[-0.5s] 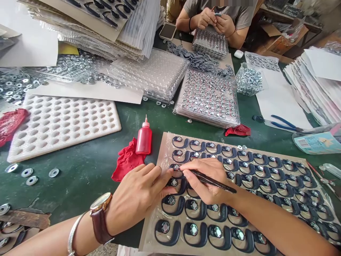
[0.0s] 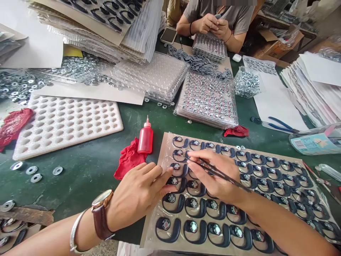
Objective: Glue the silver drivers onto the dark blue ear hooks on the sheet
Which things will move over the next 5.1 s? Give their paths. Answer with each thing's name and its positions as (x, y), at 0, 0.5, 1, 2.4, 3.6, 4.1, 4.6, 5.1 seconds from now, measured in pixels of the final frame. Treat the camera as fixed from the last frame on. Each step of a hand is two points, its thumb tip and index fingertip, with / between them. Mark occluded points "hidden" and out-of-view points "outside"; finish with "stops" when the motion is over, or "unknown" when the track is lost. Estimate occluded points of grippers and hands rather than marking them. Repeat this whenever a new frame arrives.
red glue squeeze bottle: (146, 139) (143, 141) (201, 154) (197, 167) (201, 165) (200, 166) (196, 172) (210, 173)
black tweezers: (220, 174) (67, 237) (151, 249) (168, 227) (168, 209) (154, 219) (147, 205) (141, 243)
left hand: (176, 190)/(176, 173) (95, 214)/(95, 206) (153, 232)/(169, 212) (168, 232)/(179, 213) (164, 225)/(176, 209) (159, 208)/(175, 202) (161, 197)/(169, 197) (157, 225)/(167, 218)
right hand: (193, 165)/(189, 154) (143, 142)/(122, 133) (187, 163)/(187, 155) (182, 176)/(184, 175) (187, 170)/(189, 178) (185, 172)/(188, 179) (179, 187)/(184, 178) (193, 183)/(196, 183)

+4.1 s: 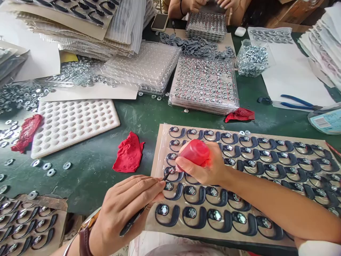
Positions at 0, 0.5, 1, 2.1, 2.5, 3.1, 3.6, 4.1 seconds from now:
red glue squeeze bottle: (193, 154) (188, 161) (199, 161) (190, 171) (194, 169) (193, 171) (188, 179) (191, 197)
black tweezers: (145, 205) (138, 193) (132, 225) (154, 233) (151, 234) (138, 243) (131, 213) outside
left hand: (151, 195)/(165, 189) (152, 185)/(160, 185) (148, 210)/(157, 204) (156, 235)/(165, 224) (156, 236)/(163, 221) (152, 224)/(163, 217) (146, 202)/(154, 204) outside/(152, 255)
right hand: (176, 161)/(180, 167) (168, 175)/(176, 167) (178, 170)/(185, 170) (172, 182)/(174, 174) (175, 177)/(178, 173) (174, 180)/(180, 184) (167, 200)/(175, 189) (169, 216)/(173, 203)

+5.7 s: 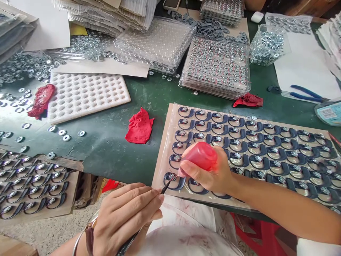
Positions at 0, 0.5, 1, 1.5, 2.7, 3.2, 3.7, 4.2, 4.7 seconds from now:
red glue squeeze bottle: hidden (193, 164) (217, 153) (233, 174) (237, 167) (237, 169) (271, 165) (264, 139) (226, 146)
black tweezers: (146, 215) (133, 192) (165, 223) (193, 218) (193, 212) (185, 215) (179, 207) (190, 202) (195, 188)
left hand: (155, 209)/(163, 199) (150, 183)/(157, 187) (174, 215)/(183, 208) (193, 221)/(201, 211) (195, 219)/(200, 208) (189, 207)/(198, 203) (189, 196)/(201, 197) (194, 202)/(201, 195) (194, 193)/(199, 185)

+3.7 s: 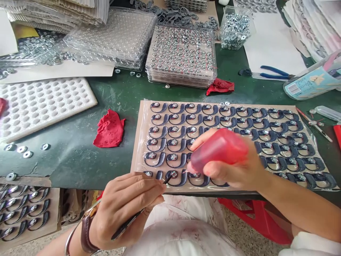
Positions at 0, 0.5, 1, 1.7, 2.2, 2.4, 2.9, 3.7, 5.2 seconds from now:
red glue squeeze bottle: (217, 151) (217, 126) (190, 138) (195, 134) (195, 134) (196, 134) (192, 143) (190, 122) (196, 116)
black tweezers: (141, 208) (154, 201) (165, 184) (163, 183) (163, 184) (159, 183) (139, 167) (164, 165) (162, 164)
left hand: (155, 194)/(166, 194) (157, 200)/(167, 191) (163, 190)/(170, 181) (163, 187)/(170, 180) (161, 189)/(169, 180) (157, 186)/(168, 177) (151, 162)/(161, 162) (162, 172)/(172, 162) (158, 169)/(172, 161)
right hand: (204, 176)/(197, 160) (204, 133)/(200, 133) (173, 152)/(181, 148) (177, 143)/(187, 147) (178, 142)/(186, 149) (178, 142)/(185, 147) (173, 156)/(181, 148) (174, 133)/(183, 134) (179, 121)/(182, 124)

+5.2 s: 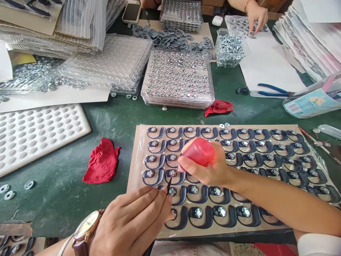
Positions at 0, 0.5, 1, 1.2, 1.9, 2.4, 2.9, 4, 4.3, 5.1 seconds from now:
red glue squeeze bottle: (197, 154) (196, 154) (192, 159) (192, 163) (190, 138) (191, 136) (191, 134) (192, 134) (190, 136) (201, 115)
black tweezers: (161, 212) (158, 215) (142, 201) (140, 187) (165, 186) (166, 184) (166, 184) (150, 185) (142, 174) (137, 166)
left hand: (155, 221)/(172, 206) (155, 224)/(170, 204) (154, 192)/(166, 189) (155, 181)/(164, 183) (160, 194)/(172, 182) (162, 196)/(172, 184) (162, 194)/(172, 182) (153, 179)/(168, 172) (151, 167)/(165, 162) (151, 161)/(160, 159)
right hand: (179, 161)/(182, 161) (178, 162)/(180, 162) (174, 170)/(180, 171) (174, 178)/(182, 173) (173, 150)/(180, 150) (173, 146)/(189, 150) (174, 141)/(184, 145) (176, 139)/(180, 146) (174, 143)/(178, 145) (180, 123)/(185, 132)

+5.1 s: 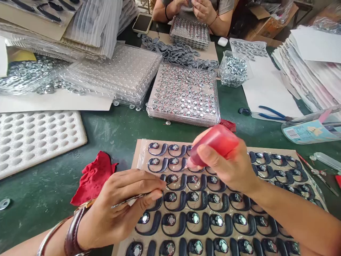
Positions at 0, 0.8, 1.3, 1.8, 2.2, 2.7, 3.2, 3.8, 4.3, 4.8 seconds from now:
red glue squeeze bottle: (214, 146) (196, 211) (199, 211) (196, 174) (194, 145) (195, 142) (199, 140) (198, 142) (196, 146) (196, 143)
black tweezers: (140, 195) (145, 198) (137, 193) (161, 197) (168, 192) (167, 192) (166, 192) (161, 190) (147, 171) (145, 164)
left hand: (155, 189)/(166, 188) (153, 193)/(168, 184) (148, 187)/(161, 176) (156, 200)/(172, 185) (158, 210)/(174, 189) (155, 207)/(174, 187) (153, 202)/(172, 187) (156, 192)/(172, 181) (159, 168)/(167, 166) (159, 163)/(165, 163)
right hand: (193, 154)/(195, 160) (200, 210)/(190, 201) (205, 208)/(191, 199) unknown

